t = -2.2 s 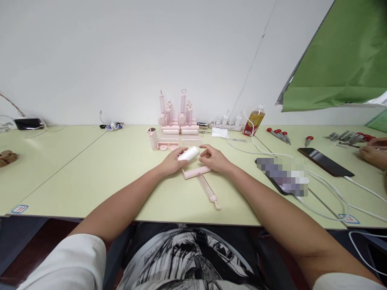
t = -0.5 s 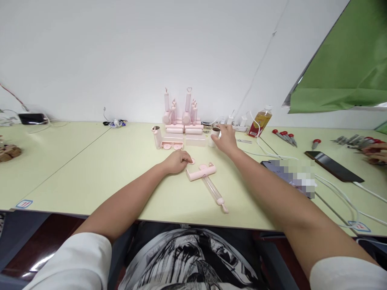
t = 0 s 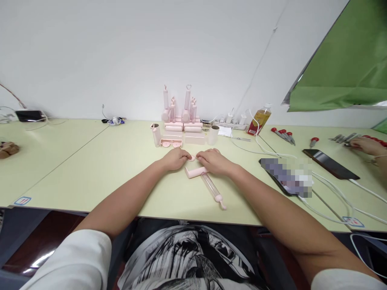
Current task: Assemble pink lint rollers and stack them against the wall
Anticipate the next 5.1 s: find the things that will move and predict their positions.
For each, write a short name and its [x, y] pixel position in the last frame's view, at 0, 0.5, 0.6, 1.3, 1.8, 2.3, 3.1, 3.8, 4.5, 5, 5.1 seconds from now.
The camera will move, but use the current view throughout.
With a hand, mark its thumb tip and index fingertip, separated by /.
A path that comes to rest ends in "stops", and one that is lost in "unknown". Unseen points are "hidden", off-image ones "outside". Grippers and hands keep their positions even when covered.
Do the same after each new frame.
pink roller housing: [198, 172] [206, 170] [202, 157] [193, 160] [186, 138] [197, 144] stops
clear pink roller handle: [211, 186] [214, 188] [211, 173] [201, 162] [201, 159] [196, 161] [196, 158] [195, 156] [199, 158] [197, 162] [197, 162]
pink handle cap with loop: [220, 201] [223, 204] [221, 186] hidden hidden hidden hidden hidden hidden hidden hidden
round pink roll end cap: [192, 158] [190, 147] stops
round pink roll end cap: [202, 163] [202, 163] [202, 163] [202, 163] [202, 163] hidden hidden [200, 148] stops
left hand: [185, 158]/[192, 161] [205, 173]/[193, 175] [202, 163]/[191, 168] [198, 159]/[199, 159] [190, 140]/[186, 143] [193, 142]/[193, 144] [189, 156]/[189, 158] [188, 148]/[188, 150] [196, 156]/[198, 152] [196, 165]/[193, 165] [197, 164]/[193, 164]
right hand: [199, 157]/[196, 161] [208, 148]/[206, 147] [210, 145]/[211, 147] [196, 170]/[200, 170] [202, 169]/[208, 167] [197, 169]/[197, 167] [199, 163]/[201, 163] [195, 161]/[194, 153] [197, 161]/[199, 160] [195, 162]/[200, 168] [195, 160]/[201, 168]

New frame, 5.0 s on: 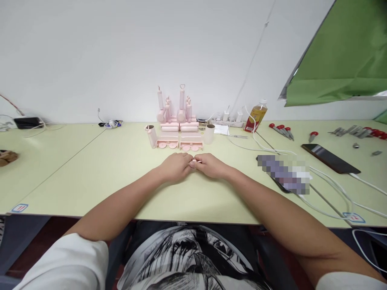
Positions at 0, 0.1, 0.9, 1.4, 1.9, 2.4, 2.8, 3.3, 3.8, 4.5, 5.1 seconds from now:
clear pink roller handle: [193, 163] [193, 162] [190, 157] [180, 154] [189, 145] [195, 152] [213, 137] stops
pink handle cap with loop: hidden hidden [197, 154] [207, 144] [203, 145] [200, 145] [215, 131] [213, 129] stops
left hand: [192, 165]/[190, 165] [193, 164]/[190, 165] [197, 158]/[197, 160] [186, 145]/[184, 139] [185, 143]/[178, 144] [200, 162]/[199, 157] [195, 162]/[195, 161] [196, 164]/[195, 165] [193, 169]/[192, 170] stops
right hand: [191, 163]/[197, 168] [191, 161]/[198, 169] [201, 151]/[203, 160] [207, 142]/[211, 150] [201, 144]/[205, 148] [194, 153]/[201, 155] [211, 142]/[216, 144] [209, 143]/[211, 141] [211, 157]/[217, 158] [207, 161]/[215, 163] [207, 161]/[214, 163]

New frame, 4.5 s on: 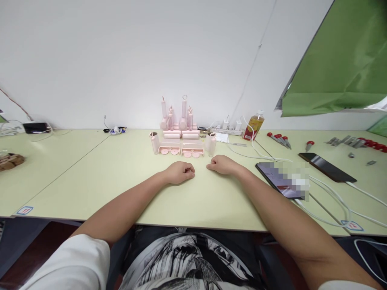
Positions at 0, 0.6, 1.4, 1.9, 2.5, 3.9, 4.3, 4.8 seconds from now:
white lint paper roll: [208, 142] [208, 142] [208, 142] [208, 142] [208, 142] [187, 148] [176, 148] [185, 161]
pink handle cap with loop: [213, 136] [213, 136] [214, 136] [214, 136] [221, 152] stops
round pink roll end cap: [196, 154] [196, 154] [196, 154] [196, 154] [196, 154] hidden [195, 154] [197, 163]
left hand: [194, 175]/[194, 175] [194, 175]/[193, 175] [194, 175]/[193, 175] [194, 175]/[194, 175] [194, 176]/[194, 175] [192, 153]/[188, 145] [184, 150]/[180, 148] [196, 166]/[190, 162]
right hand: [208, 167]/[216, 169] [208, 167]/[215, 169] [208, 152]/[207, 141] [206, 153]/[207, 138] [212, 156]/[215, 153] [195, 151]/[193, 148] [196, 164]/[193, 151] [198, 167]/[195, 165]

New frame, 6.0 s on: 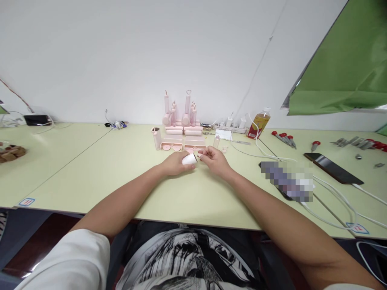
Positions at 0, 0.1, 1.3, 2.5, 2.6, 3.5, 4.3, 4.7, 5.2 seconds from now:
white lint paper roll: [189, 160] [190, 160] [187, 154] [177, 153] [180, 150] [194, 160] [190, 154] [190, 152] [184, 148]
round pink roll end cap: [190, 151] [190, 151] hidden hidden [198, 161] [203, 150] [198, 147] [196, 144] [185, 138]
round pink roll end cap: [199, 155] [197, 155] [193, 150] [172, 143] [171, 144] hidden hidden hidden hidden
left hand: [195, 168]/[193, 161] [196, 168]/[193, 160] [195, 161]/[194, 150] [179, 141]/[175, 141] [182, 142]/[176, 142] [198, 169]/[194, 162] [196, 161]/[194, 153] [197, 160]/[196, 152] [191, 150]/[183, 137]
right hand: [200, 156]/[205, 158] [197, 157]/[203, 159] [207, 154]/[226, 131] [196, 163]/[193, 158] [197, 164]/[195, 161] [202, 151]/[206, 151] [201, 155]/[205, 140] [197, 159]/[199, 139] [200, 161]/[202, 148]

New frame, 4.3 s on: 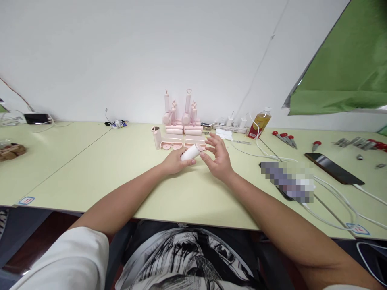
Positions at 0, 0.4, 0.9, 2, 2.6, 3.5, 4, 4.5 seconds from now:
white lint paper roll: [190, 153] [190, 152] [184, 147] [187, 157] [190, 162] [191, 159] [192, 160] [183, 153]
pink roller housing: [196, 147] [196, 147] [196, 147] [193, 173] [195, 175] [197, 173] [196, 172] [198, 168]
round pink roll end cap: [198, 147] [196, 143] [185, 137] hidden hidden hidden hidden hidden
left hand: [196, 161]/[194, 152] [197, 160]/[196, 151] [191, 149]/[183, 136] [191, 156]/[188, 147] [198, 160]/[194, 151] [192, 175]/[193, 147] [191, 170]/[196, 152] [188, 158]/[185, 146]
right hand: [201, 154]/[205, 139] [197, 159]/[199, 138] [200, 160]/[202, 148] [200, 163]/[199, 165] [197, 162]/[202, 166] [198, 157]/[204, 161] [196, 155]/[202, 160] [199, 155]/[202, 158]

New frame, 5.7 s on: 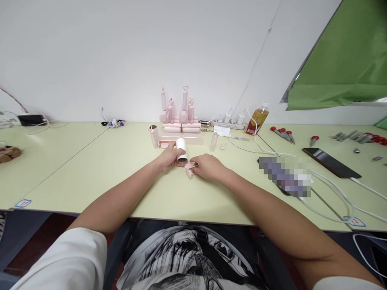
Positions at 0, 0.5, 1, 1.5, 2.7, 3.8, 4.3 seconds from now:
white lint paper roll: [181, 150] [180, 149] [182, 150] [185, 149] [182, 146] [201, 147] [199, 144]
pink roller housing: [189, 169] [191, 169] [195, 171] [202, 175] [201, 183] stops
left hand: [187, 152]/[181, 145] [186, 149]/[180, 146] [187, 149]/[183, 147] [190, 148]/[184, 146] [186, 138]/[180, 142] [180, 140]/[178, 142] [187, 149]/[183, 144]
right hand: [195, 169]/[192, 168] [191, 163]/[190, 161] [198, 163]/[193, 159] [198, 165]/[195, 164] [191, 154]/[189, 150] [187, 161]/[182, 161] [248, 129]/[244, 130]

